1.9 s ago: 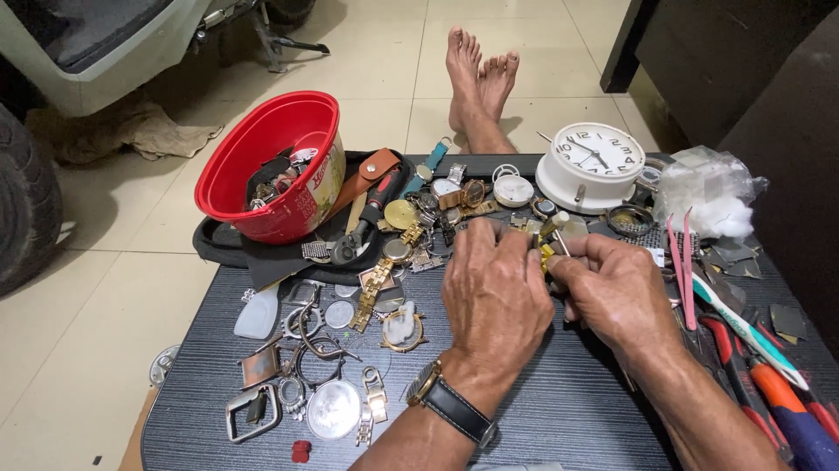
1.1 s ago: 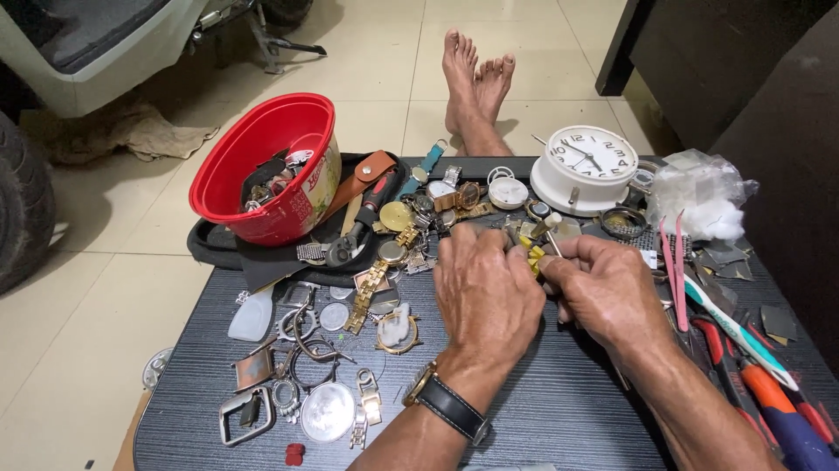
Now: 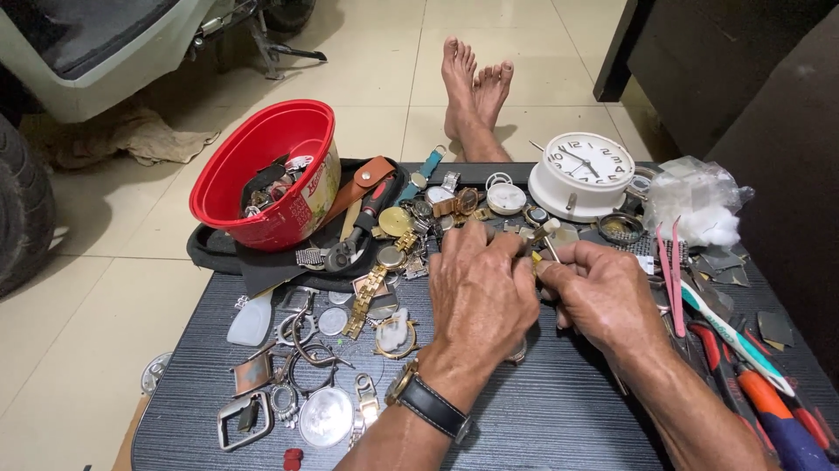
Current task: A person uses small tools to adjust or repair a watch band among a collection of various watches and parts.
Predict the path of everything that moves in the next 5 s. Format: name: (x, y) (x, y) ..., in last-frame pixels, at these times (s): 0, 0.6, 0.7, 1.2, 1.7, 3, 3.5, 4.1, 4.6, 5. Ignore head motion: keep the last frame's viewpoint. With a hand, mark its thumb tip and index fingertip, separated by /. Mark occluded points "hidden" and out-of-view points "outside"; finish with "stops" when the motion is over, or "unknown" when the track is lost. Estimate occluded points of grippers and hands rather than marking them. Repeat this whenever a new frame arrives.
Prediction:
small watchmaker's hammer: (569, 288) (571, 288) (570, 287) (571, 290) (575, 285) (600, 281) (593, 283) (586, 281) stops
silver watch with metal link band: (516, 348) (514, 347) (515, 348) (516, 350) (515, 345) hidden (514, 343) (500, 336) stops
left hand: (516, 260)/(521, 257) (514, 263)/(516, 251) (513, 261)/(516, 251) (513, 254)/(514, 259) (507, 238)/(511, 239) (541, 266)/(538, 269) (492, 250)/(505, 242) (471, 268)/(472, 262) (444, 239)/(457, 235) (443, 287)/(440, 264)
right hand: (548, 277)/(541, 267) (547, 276)/(541, 264) (548, 275)/(543, 263) (549, 276)/(543, 266) (543, 267)/(544, 256) (575, 226)/(574, 242) (559, 227)/(563, 245) (552, 241)/(558, 254) (566, 234)/(561, 247) (558, 241)/(552, 246)

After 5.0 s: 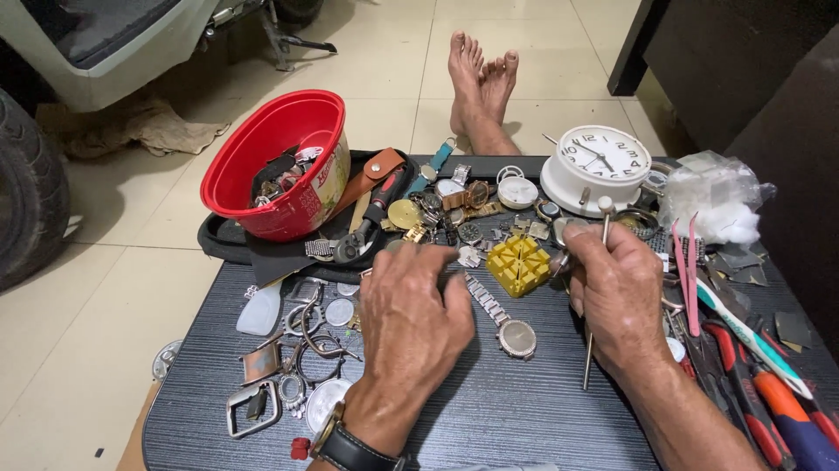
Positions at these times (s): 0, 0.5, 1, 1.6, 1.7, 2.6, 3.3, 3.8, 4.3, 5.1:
small watchmaker's hammer: (598, 281) (596, 282) (595, 282) (596, 283) (596, 283) (597, 283) (595, 283) (599, 272) (658, 273) (653, 276)
yellow watch band holder block: (518, 264) (518, 264) (536, 262) (537, 263) (537, 263) (537, 263) (538, 261) (538, 257) (595, 220) (607, 215)
silver watch with metal link band: (507, 327) (509, 326) (505, 304) (455, 285) (462, 282) hidden hidden hidden hidden hidden
left hand: (453, 280)/(451, 256) (526, 329)/(499, 309) (495, 326)/(498, 290) (450, 287)/(447, 285) (460, 285)/(455, 281) (524, 300)/(481, 274) (526, 348)/(473, 292) (542, 325)/(487, 284) (542, 289)/(489, 269) (589, 308)/(526, 272)
right hand: (572, 234)/(566, 240) (569, 234)/(563, 242) (567, 233)/(562, 246) (568, 231)/(560, 245) (569, 232)/(563, 241) (573, 233)/(570, 248) (555, 301)/(539, 252) (569, 287)/(558, 224) (611, 261)/(619, 215) (611, 259)/(639, 221)

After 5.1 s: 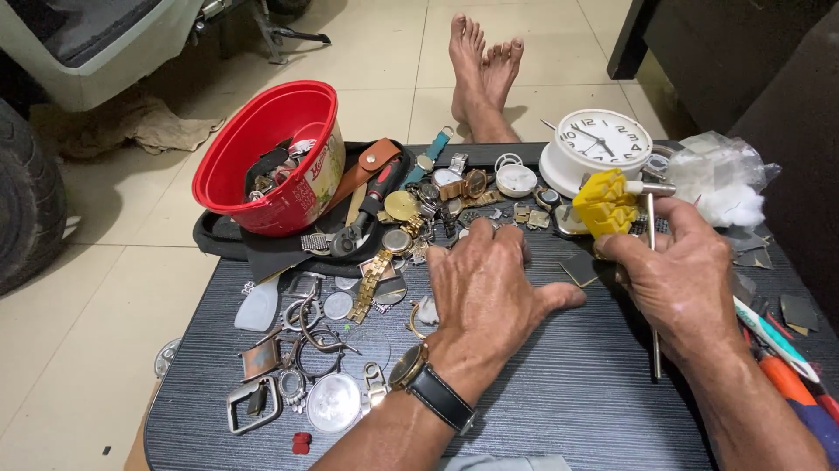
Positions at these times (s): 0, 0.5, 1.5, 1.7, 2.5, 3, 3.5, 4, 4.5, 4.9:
small watchmaker's hammer: (653, 266) (652, 265) (613, 277) (611, 277) (594, 290) (602, 279) stops
yellow watch band holder block: (604, 204) (604, 200) (566, 223) (564, 224) (525, 267) stops
silver watch with metal link band: hidden hidden hidden hidden (473, 242) (510, 241) (547, 260) (523, 246) (513, 249) (515, 242)
left hand: (588, 300)/(523, 265) (523, 319)/(485, 255) (532, 265)/(488, 249) (527, 248)/(489, 240) (487, 237)/(468, 188) (516, 238)/(525, 205) (522, 271)/(564, 254) (504, 255)/(518, 232) (485, 260)/(497, 237) (488, 251)/(500, 226)
right hand: (609, 250)/(637, 209) (609, 245)/(646, 200) (581, 265)/(608, 215) (580, 268)/(602, 216) (566, 294)/(556, 232) (570, 257)/(558, 239) (568, 277)/(540, 237) (549, 268)/(549, 254) (548, 266)/(546, 261) (555, 257)/(552, 254)

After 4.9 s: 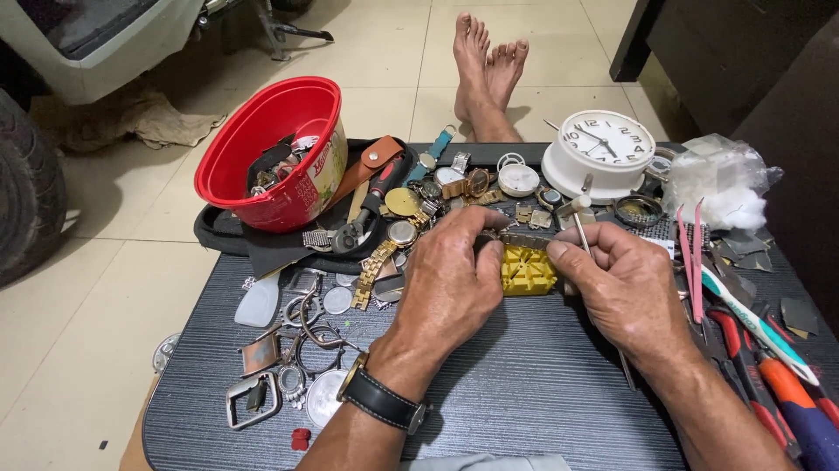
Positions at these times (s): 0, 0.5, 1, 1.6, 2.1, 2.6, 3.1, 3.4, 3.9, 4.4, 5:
small watchmaker's hammer: (599, 280) (599, 285) (593, 285) (590, 288) (590, 297) stops
silver watch with metal link band: (516, 239) (514, 247) (509, 252) (501, 264) (507, 259) (513, 250) (510, 265) (511, 259) stops
left hand: (490, 248)/(502, 223) (485, 278)/(512, 235) (527, 296)/(513, 239) (542, 304)/(503, 240) (494, 269)/(500, 259) (496, 259)/(503, 251) (501, 275)/(503, 272) (494, 266)/(496, 259) (494, 265)/(492, 259) (490, 264)/(493, 253) (490, 253)/(490, 251)
right hand: (556, 255)/(553, 252) (555, 258)/(555, 259) (553, 261)/(550, 258) (545, 260)/(542, 262) (550, 267)/(545, 271) (553, 261)/(551, 265) (550, 268)/(552, 269) stops

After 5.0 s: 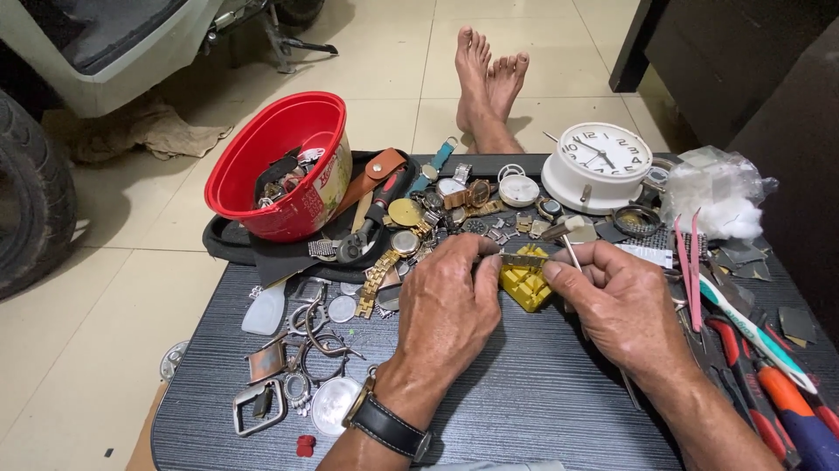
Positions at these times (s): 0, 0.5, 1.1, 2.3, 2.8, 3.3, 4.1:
small watchmaker's hammer: (594, 304) (591, 304) (601, 301) (608, 302) (604, 302) (604, 302) (616, 303)
left hand: (492, 261)/(492, 258) (488, 266)/(492, 261) (487, 272)/(494, 263) (491, 270)/(500, 261) (497, 269)/(504, 261) (500, 271)/(506, 265) (500, 269)/(510, 265)
right hand: (551, 276)/(553, 272) (549, 281)/(550, 278) (560, 269)/(557, 274) (568, 272)/(558, 268) (560, 274)/(551, 266) (556, 271)/(554, 276) (571, 265)/(564, 269)

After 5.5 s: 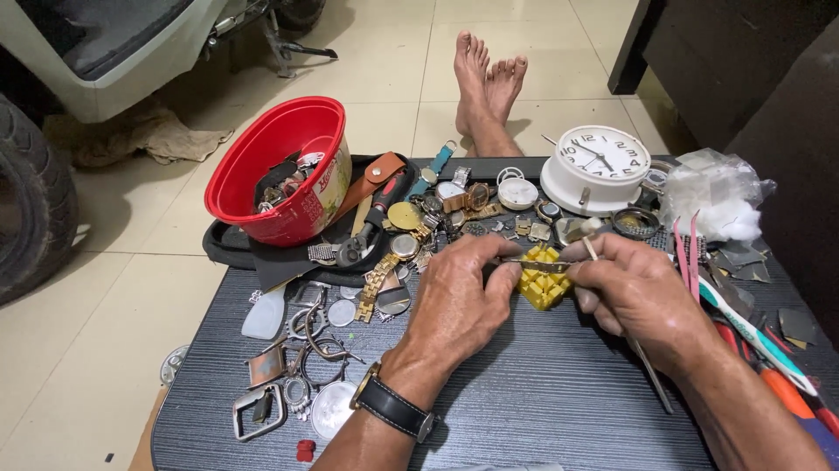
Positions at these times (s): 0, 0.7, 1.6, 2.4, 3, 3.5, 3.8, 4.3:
silver watch with metal link band: (527, 263) (532, 265) (548, 266) (557, 269) (542, 265) (519, 265) stops
left hand: (510, 270)/(517, 256) (512, 269)/(522, 256) (525, 268)/(546, 260) (532, 270)/(553, 266) (533, 272)/(546, 265) (514, 286)/(519, 249) (507, 276)/(519, 264) (507, 279)/(520, 267)
right hand: (579, 270)/(566, 260) (579, 279)/(574, 274) (586, 276)/(578, 278) (583, 267)/(584, 275) (570, 270)/(572, 269) stops

